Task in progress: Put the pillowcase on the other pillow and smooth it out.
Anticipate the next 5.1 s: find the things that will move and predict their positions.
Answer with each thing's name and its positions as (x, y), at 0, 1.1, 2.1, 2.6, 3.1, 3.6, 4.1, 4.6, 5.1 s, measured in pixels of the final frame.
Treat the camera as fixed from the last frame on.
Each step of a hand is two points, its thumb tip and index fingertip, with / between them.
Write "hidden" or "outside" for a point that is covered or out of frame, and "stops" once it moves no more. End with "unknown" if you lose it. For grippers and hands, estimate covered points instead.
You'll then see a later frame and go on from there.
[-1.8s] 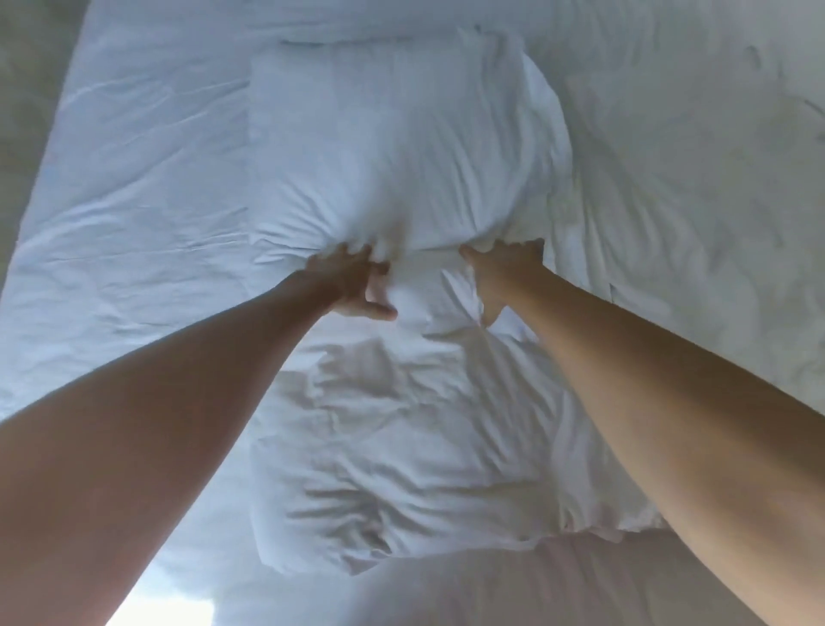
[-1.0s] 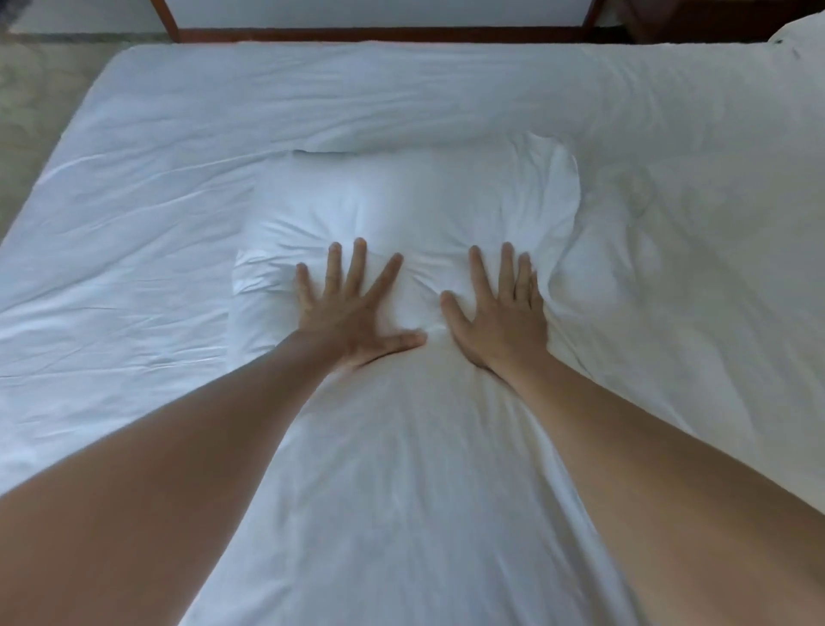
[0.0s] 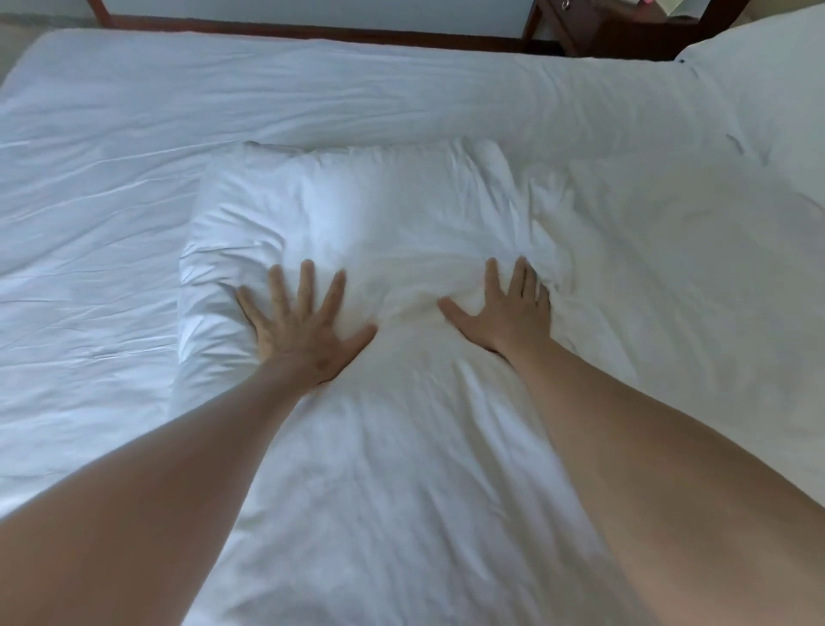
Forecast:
white folded duvet: (496, 381) (637, 510) (637, 491) outside outside outside outside outside outside
left hand: (376, 322)/(339, 266) outside outside outside unknown
right hand: (441, 301)/(494, 260) outside/(588, 569) outside/(600, 552) outside outside outside outside outside outside

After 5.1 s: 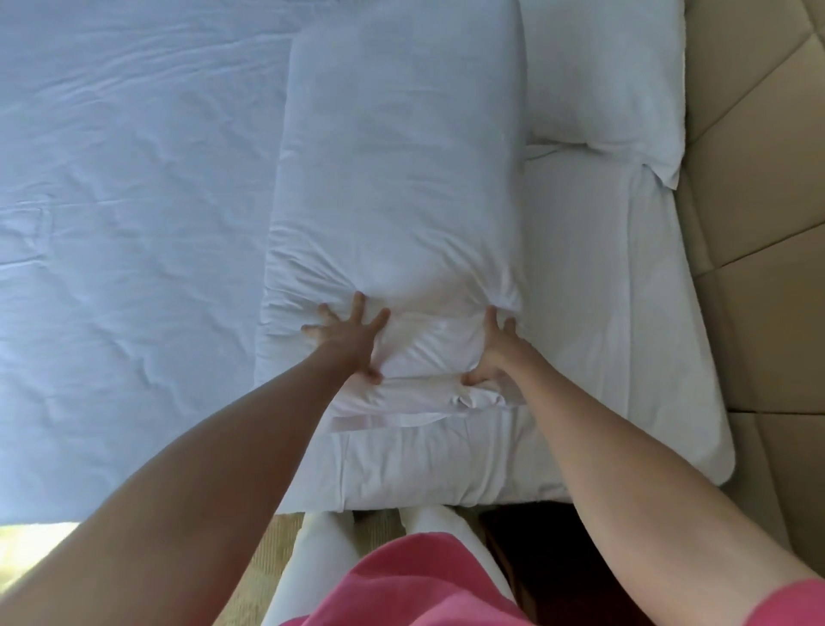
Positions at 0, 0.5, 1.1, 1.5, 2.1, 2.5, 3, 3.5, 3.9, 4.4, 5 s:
white folded duvet: (400, 200) (402, 214) (407, 248) (409, 270) (407, 270) (410, 260) (412, 273) (415, 316) (439, 309) (525, 294) (574, 292)
left hand: (381, 381)/(385, 308) (408, 253)/(392, 206) (357, 185)/(363, 104) (373, 203)/(374, 126) (353, 221)/(294, 189) (328, 237)/(268, 261) (304, 265)/(280, 304) (273, 348)/(259, 386) (273, 354)/(266, 388) (488, 305)/(475, 361) (681, 358)/(643, 333)
right hand: (461, 383)/(495, 305) (419, 252)/(424, 186) (410, 186)/(440, 93) (418, 203)/(447, 119) (450, 212)/(516, 216) (466, 237)/(502, 282) (481, 261)/(500, 300) (491, 334)/(510, 374) (559, 380)/(561, 407) outside/(795, 415) outside

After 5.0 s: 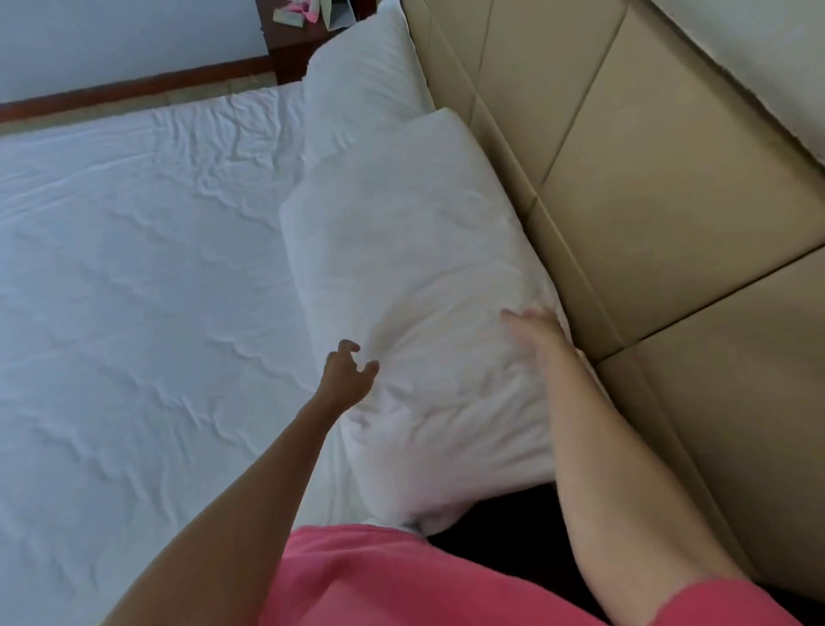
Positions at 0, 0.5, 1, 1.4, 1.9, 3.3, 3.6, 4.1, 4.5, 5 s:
white pillow in pillowcase: (363, 80) (363, 80) (363, 80) (363, 80) (363, 80) (352, 96) (336, 70) (284, 6) outside (456, 183)
left hand: (376, 362)/(356, 348) (414, 353)/(411, 349) (384, 335)/(385, 338) (384, 297)/(385, 302) (335, 209)/(338, 212) (331, 128)/(327, 139) (308, 50)/(313, 61) outside outside (485, 119)/(477, 135)
right hand: (497, 309)/(517, 317) (485, 382)/(533, 333) (500, 355)/(523, 335) (476, 312)/(486, 298) (416, 199)/(422, 187) (394, 173)/(413, 157) (351, 122)/(380, 75) outside outside (571, 228)/(562, 221)

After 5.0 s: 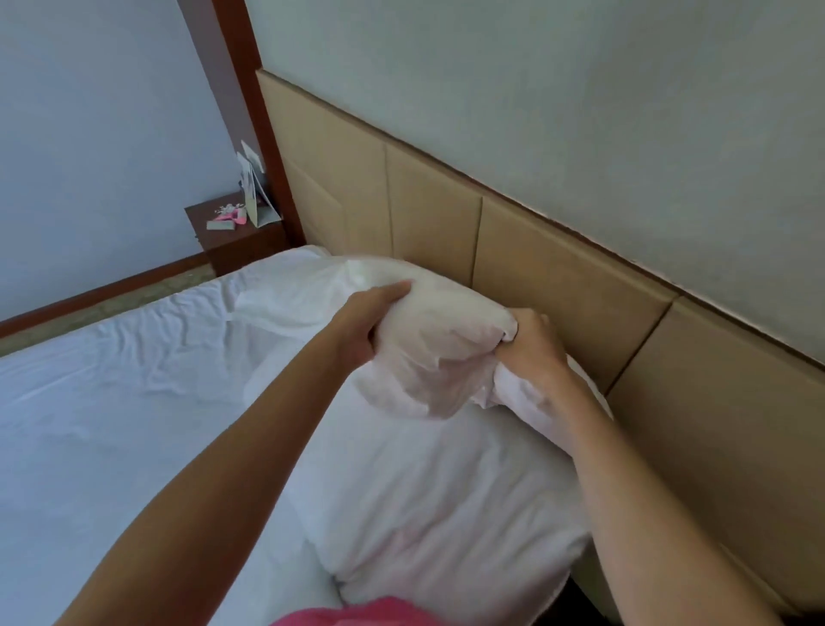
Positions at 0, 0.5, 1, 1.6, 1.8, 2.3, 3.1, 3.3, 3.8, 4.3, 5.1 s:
white pillow in pillowcase: (406, 329) (405, 371) (417, 399) (435, 394) (458, 428) (443, 430) (430, 423) (415, 422) (415, 430) (413, 431) (431, 439)
left hand: (419, 288)/(415, 298) (371, 367)/(381, 376) (402, 449)/(394, 454) (416, 419)/(421, 426) (430, 462)/(430, 468) (398, 433)/(389, 464) (352, 352)/(342, 374) (336, 353)/(333, 364) (326, 397)/(333, 414) (385, 386)/(364, 359) (411, 430)/(388, 368)
right hand: (502, 342)/(494, 338) (512, 395)/(502, 398) (525, 412)/(505, 399) (539, 352)/(534, 372) (552, 344)/(551, 365) (503, 385)/(527, 372) (498, 349)/(499, 371) (504, 357)/(504, 380) (477, 350)/(483, 375) (404, 391)/(424, 355) (435, 441)/(464, 381)

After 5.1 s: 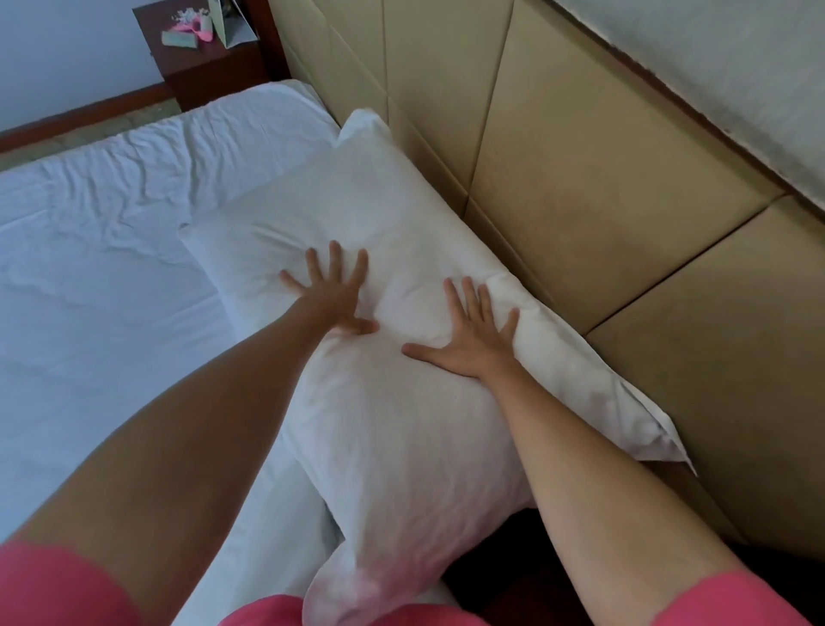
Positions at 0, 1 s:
white pillow in pillowcase: (400, 342) (375, 377)
left hand: (381, 327)/(360, 253) (392, 446)/(361, 364)
right hand: (404, 346)/(450, 278) (409, 419)/(472, 352)

